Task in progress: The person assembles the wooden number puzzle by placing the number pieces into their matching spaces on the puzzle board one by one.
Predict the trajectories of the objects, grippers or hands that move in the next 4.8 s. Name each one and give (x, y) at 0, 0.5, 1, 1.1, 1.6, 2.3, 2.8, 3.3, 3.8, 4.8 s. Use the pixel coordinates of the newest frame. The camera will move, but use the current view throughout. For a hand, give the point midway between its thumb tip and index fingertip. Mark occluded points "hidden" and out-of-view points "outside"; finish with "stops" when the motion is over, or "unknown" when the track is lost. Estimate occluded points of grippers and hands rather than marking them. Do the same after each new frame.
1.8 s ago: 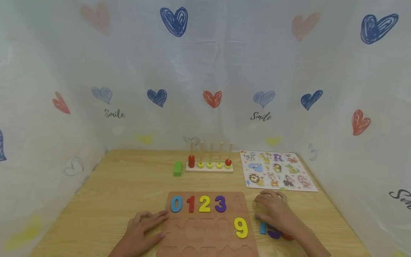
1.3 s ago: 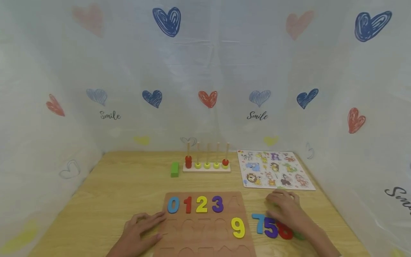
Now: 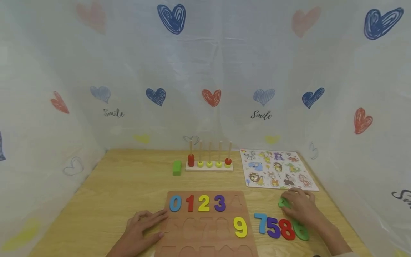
green wooden number 4: (284, 203) (281, 203) (273, 203) (270, 204) (261, 204) (252, 203) (246, 203) (241, 202) (238, 202) (236, 201)
right hand: (281, 205) (278, 205) (269, 205) (267, 205) (257, 205) (247, 205) (241, 204) (236, 204) stops

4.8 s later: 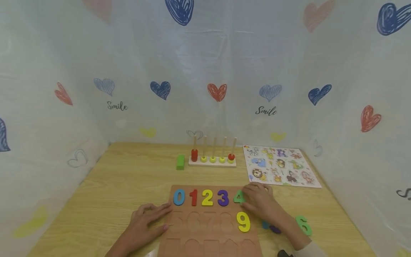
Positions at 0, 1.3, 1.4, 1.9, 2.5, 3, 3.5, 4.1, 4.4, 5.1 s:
purple wooden number 5: (275, 229) (275, 229) (275, 229) (275, 229) (275, 229) (275, 229) (275, 229) (275, 229) (275, 229) (272, 220)
right hand: (240, 200) (265, 217) (266, 218) (267, 222) (274, 225) (284, 227) (294, 229) (281, 226) (275, 227) (268, 224)

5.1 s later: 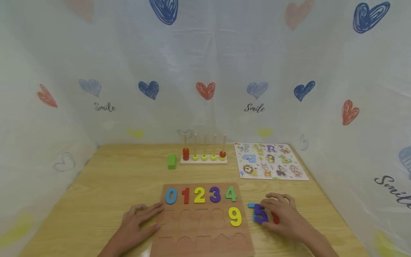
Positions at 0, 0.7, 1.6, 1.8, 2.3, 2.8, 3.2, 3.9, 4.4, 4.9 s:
purple wooden number 5: (260, 213) (242, 212) (227, 216) (225, 215) (217, 216) (208, 217) (198, 217) (183, 217) (174, 218) (170, 220)
right hand: (259, 218) (240, 215) (225, 220) (223, 220) (214, 220) (205, 221) (195, 221) (179, 221) (170, 221) (166, 224)

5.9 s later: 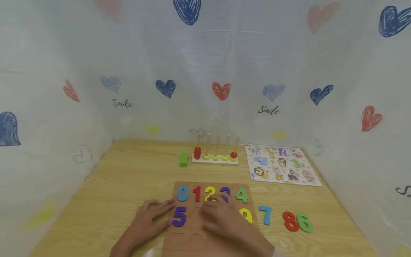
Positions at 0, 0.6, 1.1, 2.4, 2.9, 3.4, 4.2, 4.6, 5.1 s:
green wooden number 6: (304, 222) (304, 222) (304, 222) (304, 222) (304, 222) (306, 222) (295, 218) (285, 217) (274, 216)
right hand: (199, 220) (224, 219) (243, 218) (286, 223) (297, 223) (301, 225) (290, 221) (280, 220) (268, 219)

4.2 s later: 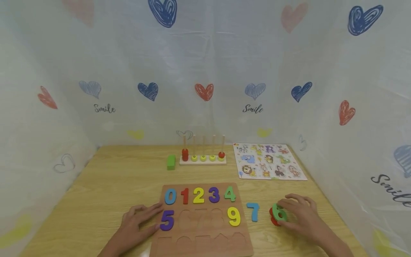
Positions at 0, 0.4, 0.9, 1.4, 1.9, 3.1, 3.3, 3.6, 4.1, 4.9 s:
green wooden number 6: (280, 213) (270, 213) (259, 213) (248, 213) (239, 213) (216, 216) (212, 217) (205, 219) (196, 219) (184, 219)
right hand: (277, 216) (267, 216) (255, 216) (244, 217) (235, 218) (211, 221) (208, 222) (201, 224) (190, 226) (179, 225)

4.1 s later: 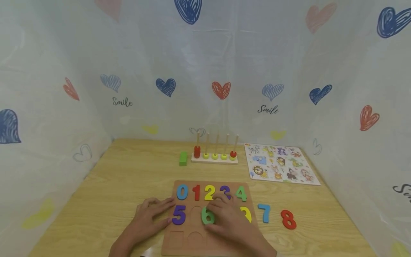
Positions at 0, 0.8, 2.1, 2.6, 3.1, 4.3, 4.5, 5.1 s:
green wooden number 6: (208, 216) (196, 215) stops
right hand: (202, 222) (191, 221) (228, 216) (247, 215) (257, 216) stops

